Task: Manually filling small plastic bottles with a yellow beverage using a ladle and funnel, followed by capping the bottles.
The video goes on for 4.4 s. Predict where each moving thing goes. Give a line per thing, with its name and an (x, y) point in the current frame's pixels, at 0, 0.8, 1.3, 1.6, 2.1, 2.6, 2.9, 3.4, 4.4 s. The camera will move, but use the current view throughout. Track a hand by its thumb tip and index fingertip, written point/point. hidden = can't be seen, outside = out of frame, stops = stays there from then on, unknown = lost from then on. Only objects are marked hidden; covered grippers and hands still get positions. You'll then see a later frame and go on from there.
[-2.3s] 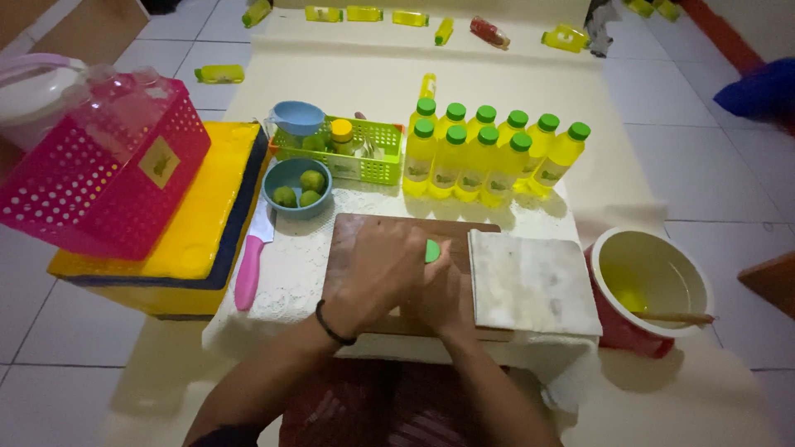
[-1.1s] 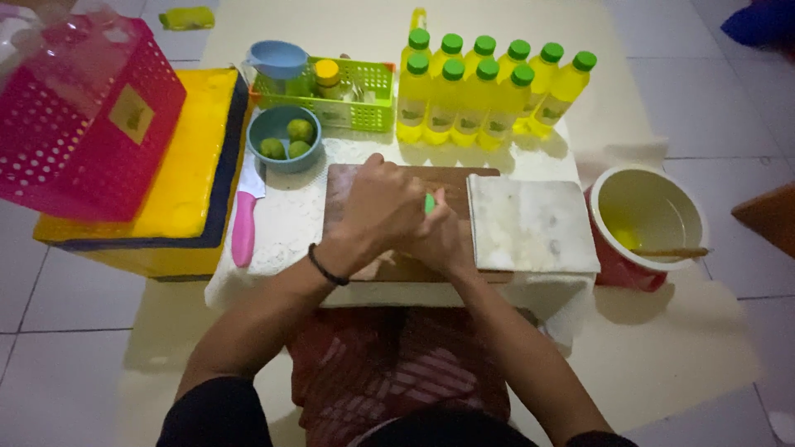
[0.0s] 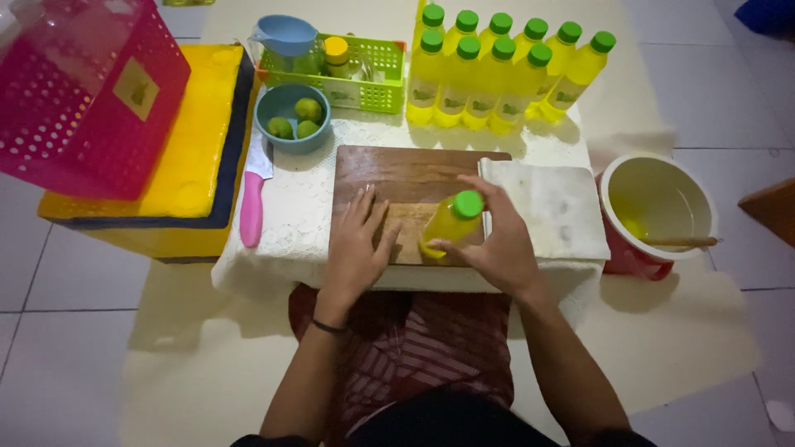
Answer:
yellow drink bottle with green cap: (450, 225) (481, 219) (567, 110) (556, 105) (553, 91) (555, 90) (556, 89) (556, 95) (556, 95)
right hand: (431, 245)/(462, 171) (453, 251)/(476, 192) (544, 135)/(579, 96) (534, 131)/(560, 106) (520, 126)/(548, 105) (523, 123)/(550, 109) (524, 121)/(549, 110) (488, 211)/(493, 190) (417, 213)/(425, 190)

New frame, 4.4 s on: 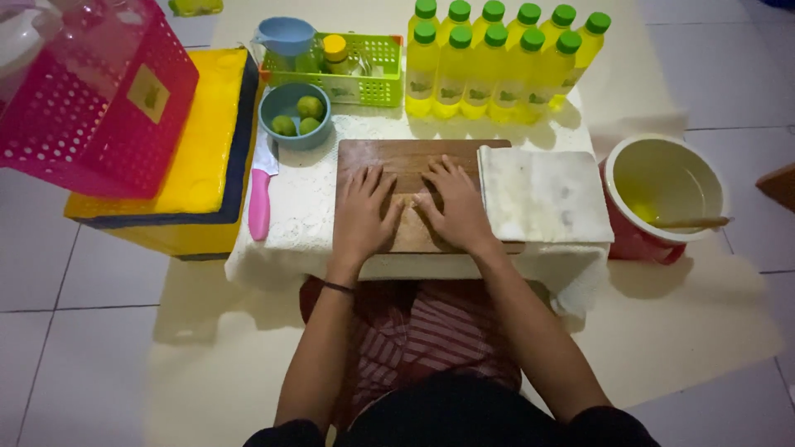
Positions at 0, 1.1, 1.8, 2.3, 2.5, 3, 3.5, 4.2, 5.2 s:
left hand: (402, 202)/(395, 177) (401, 200)/(395, 177) (401, 202)/(396, 177) (305, 110)/(293, 104) (311, 106)/(301, 108) (300, 97)/(278, 99) (284, 109)/(272, 109) (290, 103)/(281, 81) (320, 140)/(321, 129)

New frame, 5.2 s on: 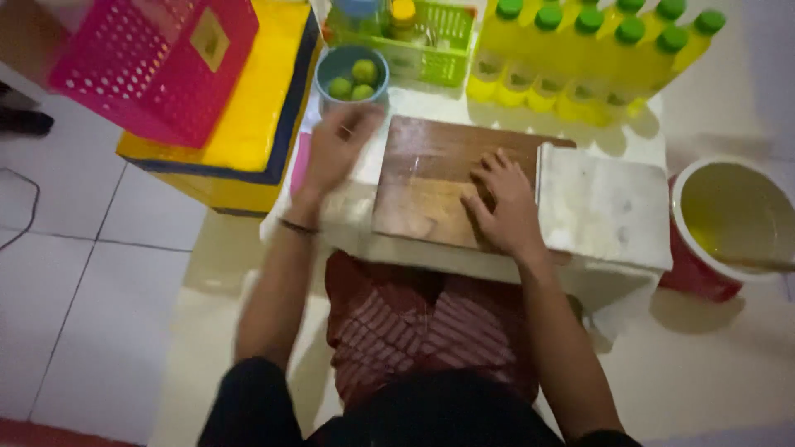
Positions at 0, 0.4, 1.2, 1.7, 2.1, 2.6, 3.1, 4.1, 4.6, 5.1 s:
clear uncapped plastic bottle: hidden outside (322, 96) (462, 173) (472, 174) (473, 178) (477, 175) (419, 148) (421, 147) (418, 140)
folded white cloth: (604, 206) (604, 206) (604, 206) (604, 206) (604, 206) (604, 206) (604, 206) (626, 160) (550, 171) (511, 176)
left hand: (374, 122)/(377, 110) outside unknown
right hand: (464, 193)/(472, 172) (462, 195)/(469, 174) (464, 196)/(470, 176) (457, 217)/(474, 163) (462, 205)/(470, 177) (456, 212)/(472, 174) (464, 210)/(490, 153) (659, 168)/(660, 167) (508, 163)/(518, 139) (459, 191)/(455, 168)

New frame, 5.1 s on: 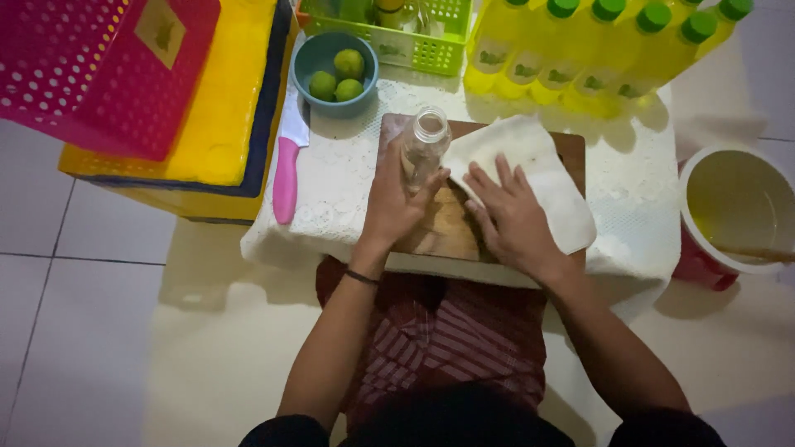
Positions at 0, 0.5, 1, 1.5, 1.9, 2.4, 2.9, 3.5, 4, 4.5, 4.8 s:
clear uncapped plastic bottle: (424, 149) (429, 153) (427, 154) (430, 151) (432, 145) (432, 146) (426, 145) (426, 148) (425, 148) (400, 141) (364, 141)
folded white cloth: (522, 181) (505, 248) (607, 196) (555, 173) (521, 191) (497, 232) (613, 90) (487, 211) (590, 188) (545, 162) (475, 149)
left hand: (452, 171)/(418, 129) (451, 173)/(418, 133) (449, 182)/(411, 134) (457, 175)/(412, 126) (460, 174)/(422, 130) (455, 171)/(417, 124) (452, 171)/(417, 126) (453, 171)/(416, 128) (448, 177)/(414, 129) (431, 167)/(396, 132) (408, 155)/(371, 136)
right hand: (469, 203)/(462, 176) (461, 294)/(444, 263) (690, 193)/(682, 179) (506, 181)/(503, 156) (476, 245)/(463, 217) (532, 277)/(522, 251) (593, 134)/(589, 119) (447, 269)/(429, 243) (668, 195)/(646, 189) (482, 164)/(475, 148) (422, 161)/(415, 144)

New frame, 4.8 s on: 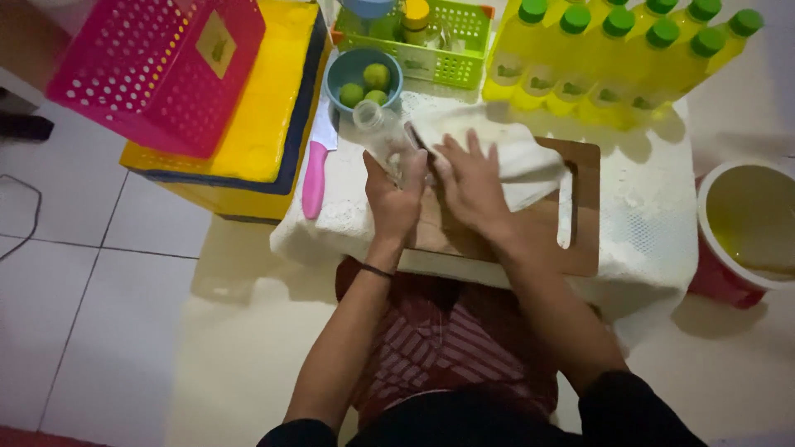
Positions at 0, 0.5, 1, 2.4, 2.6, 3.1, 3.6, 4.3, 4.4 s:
clear uncapped plastic bottle: (388, 143) (389, 148) (401, 144) (490, 179) stops
folded white cloth: (491, 155) (462, 184) (476, 230) (580, 195) stops
blue plastic funnel: (369, 6) (369, 6) (369, 6) (369, 6) (369, 6) (369, 6) (369, 6) outside (493, 13)
left hand: (426, 156)/(394, 138) (432, 161)/(393, 146) (437, 170)/(405, 151) (471, 218)/(473, 167) (446, 227)/(453, 181) (448, 211)/(453, 174) (378, 34)/(366, 41) outside/(387, 21) (413, 25)/(414, 50)
right hand: (440, 164)/(434, 149) (427, 238)/(410, 218) (485, 277)/(456, 271) (464, 222)/(491, 182) stops

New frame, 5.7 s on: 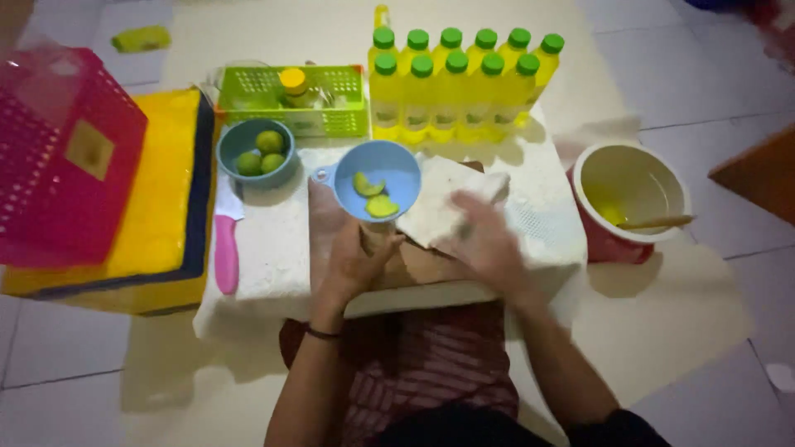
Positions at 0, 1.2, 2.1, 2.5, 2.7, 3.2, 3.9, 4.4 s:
metal ladle with wooden handle: (648, 225) (628, 192) (685, 183) (660, 124) (603, 92) (502, 137) (494, 231) (482, 234)
right hand: (448, 236)/(460, 199) (620, 181)/(626, 190) (696, 175)/(686, 184) (673, 94)/(675, 108) (635, 32)/(638, 63) (469, 117)/(491, 137) (476, 267)/(492, 237) (477, 267)/(489, 233)

